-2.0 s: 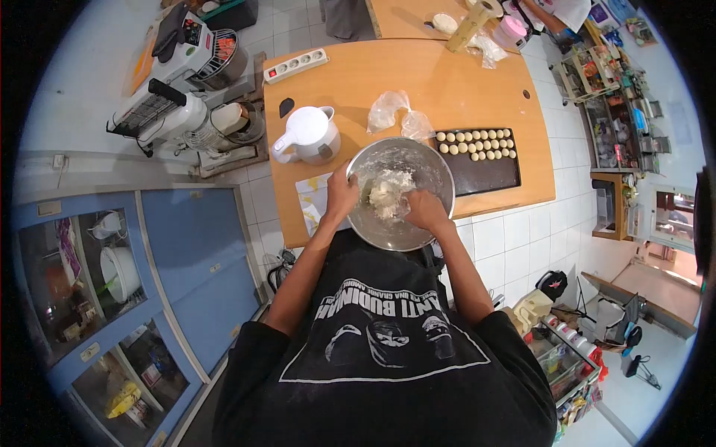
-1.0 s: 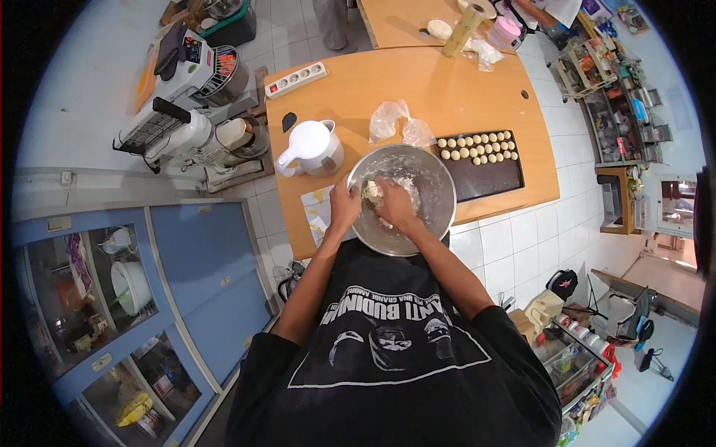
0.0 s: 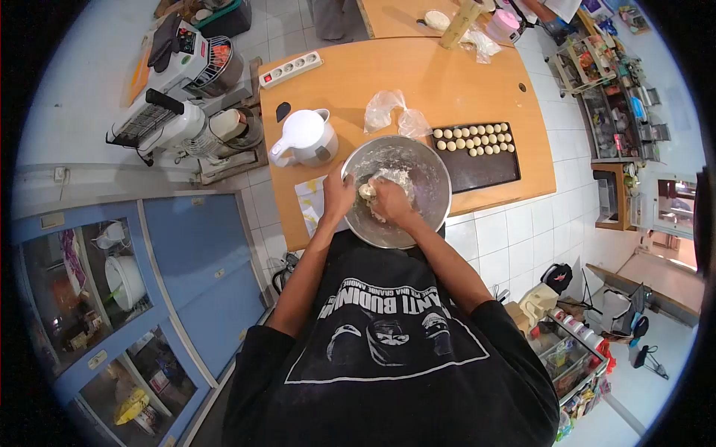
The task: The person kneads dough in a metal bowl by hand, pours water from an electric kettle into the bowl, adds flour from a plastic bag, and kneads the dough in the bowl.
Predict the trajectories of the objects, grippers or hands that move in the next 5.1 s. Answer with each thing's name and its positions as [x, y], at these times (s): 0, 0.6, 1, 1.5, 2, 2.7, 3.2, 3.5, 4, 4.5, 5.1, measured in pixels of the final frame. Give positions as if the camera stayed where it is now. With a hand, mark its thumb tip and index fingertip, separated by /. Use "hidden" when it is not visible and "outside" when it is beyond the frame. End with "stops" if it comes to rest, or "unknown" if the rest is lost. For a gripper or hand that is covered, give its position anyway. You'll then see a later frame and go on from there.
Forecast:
right hand: [376, 203]/[372, 184] [397, 208]/[392, 185] [377, 197]/[373, 179] [399, 217]/[384, 191] [398, 213]/[378, 196] [379, 201]/[374, 184] [394, 191]/[389, 163] [380, 196]/[372, 177] [386, 197]/[379, 176] [388, 209]/[371, 184] [378, 210]/[371, 199]

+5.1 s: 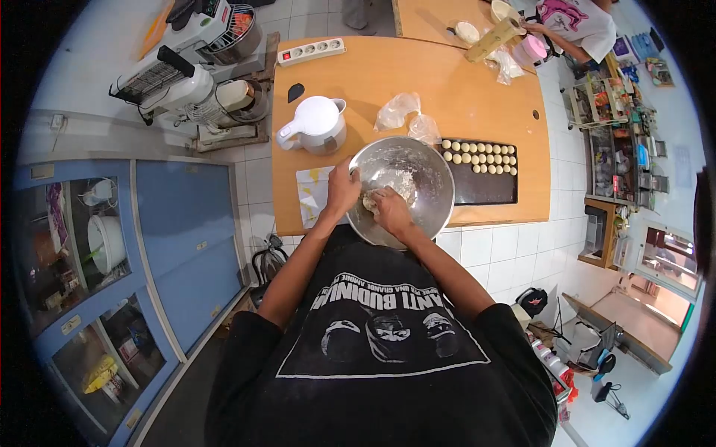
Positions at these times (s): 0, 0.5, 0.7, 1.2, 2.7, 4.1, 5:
pale lump of dough: [377, 198] [389, 194] [392, 195] [382, 189] [391, 195] [384, 185] [390, 192]
right hand: [377, 210]/[371, 199] [404, 209]/[402, 191] [410, 207]/[404, 184] [383, 206]/[378, 186] [396, 218]/[398, 193] [384, 189]/[379, 168] [408, 203]/[397, 179]

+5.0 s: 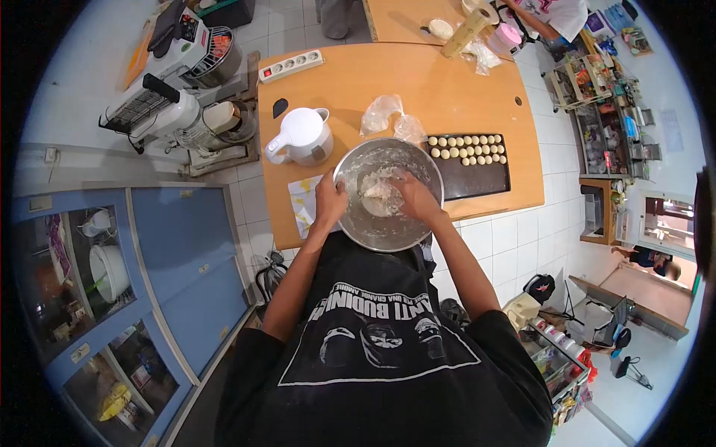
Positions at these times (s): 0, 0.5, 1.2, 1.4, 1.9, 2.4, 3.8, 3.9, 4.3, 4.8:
right hand: [401, 202]/[387, 179] [402, 203]/[381, 184] [384, 213]/[366, 196] [378, 211]/[362, 193] [405, 199]/[399, 181] [403, 197]/[376, 179] [380, 206]/[366, 189] [380, 205]/[371, 190] [372, 203]/[370, 187] [398, 194]/[398, 174]

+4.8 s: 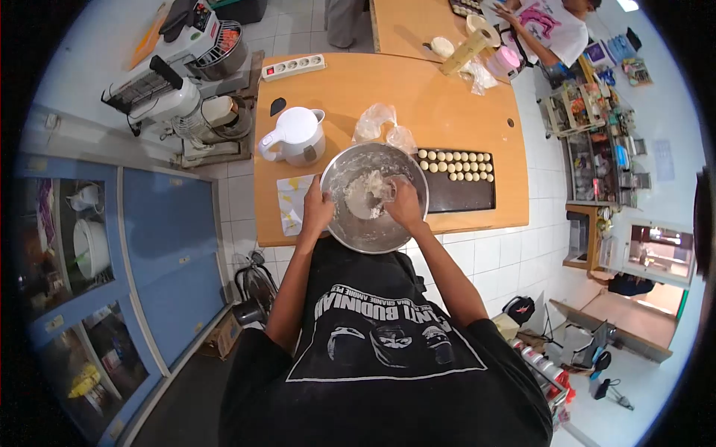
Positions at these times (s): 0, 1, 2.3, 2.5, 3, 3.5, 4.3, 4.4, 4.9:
pale lump of dough: [376, 190] [363, 195] [363, 192] [360, 191] [355, 190] [363, 193] [361, 190] [366, 194] [361, 203]
left hand: [328, 190]/[323, 173] [332, 176]/[332, 161] [333, 177]/[331, 160] [332, 179]/[332, 164] [335, 176]/[334, 160] [333, 175]/[330, 161] stops
right hand: [384, 200]/[386, 180] [368, 206]/[364, 195] [375, 205]/[366, 179] [367, 211]/[358, 187] [353, 200]/[352, 189] [376, 208]/[370, 180] [369, 196]/[359, 174] [378, 207]/[364, 183] [363, 217]/[352, 205]

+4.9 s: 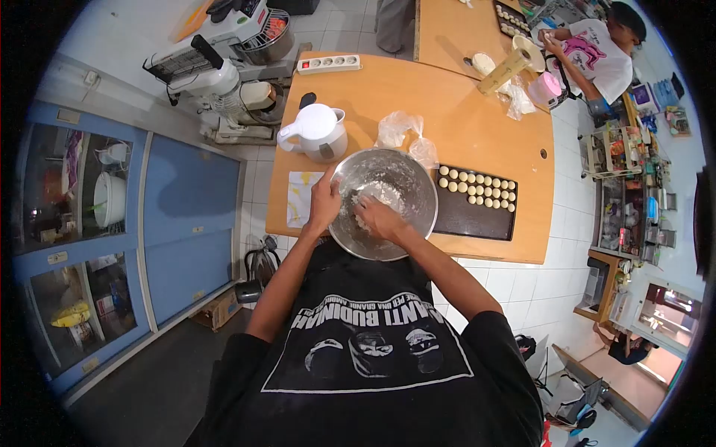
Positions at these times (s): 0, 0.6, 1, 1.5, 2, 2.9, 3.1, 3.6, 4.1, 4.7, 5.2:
pale lump of dough: [367, 209] [372, 201] [372, 198] [363, 202] [362, 206] [372, 201] [369, 200] [371, 197] [369, 191] [371, 201] [359, 210]
right hand: [366, 223]/[358, 210] [387, 213]/[376, 187] [370, 207]/[359, 188] [368, 215]/[364, 189] [366, 212]/[352, 196] [384, 226]/[364, 207] [375, 224]/[358, 206] [376, 199]/[382, 174] [361, 203]/[359, 180] [381, 210]/[375, 190] [359, 224]/[351, 209]

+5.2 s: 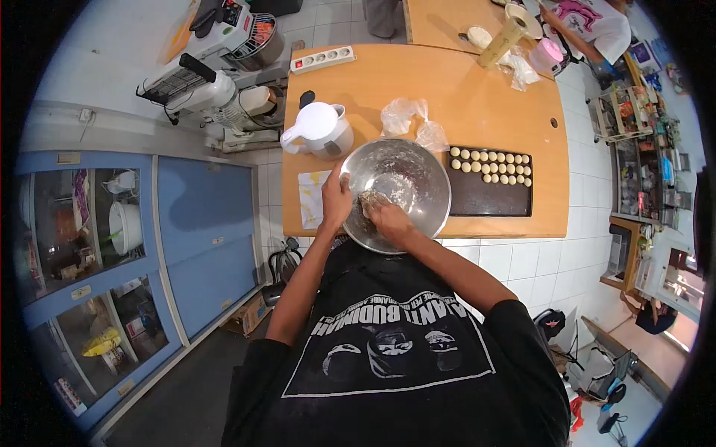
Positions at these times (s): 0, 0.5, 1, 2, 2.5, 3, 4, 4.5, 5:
pale lump of dough: [373, 203] [401, 194] [387, 197] [372, 199] [384, 201] [379, 203] [384, 201] [377, 194] [383, 195]
right hand: [374, 218]/[365, 204] [415, 203]/[406, 180] [390, 211]/[384, 188] [385, 216]/[373, 195] [402, 200]/[399, 179] [393, 217]/[373, 200] [420, 211]/[406, 189] [389, 210]/[373, 190] [392, 194]/[390, 176]

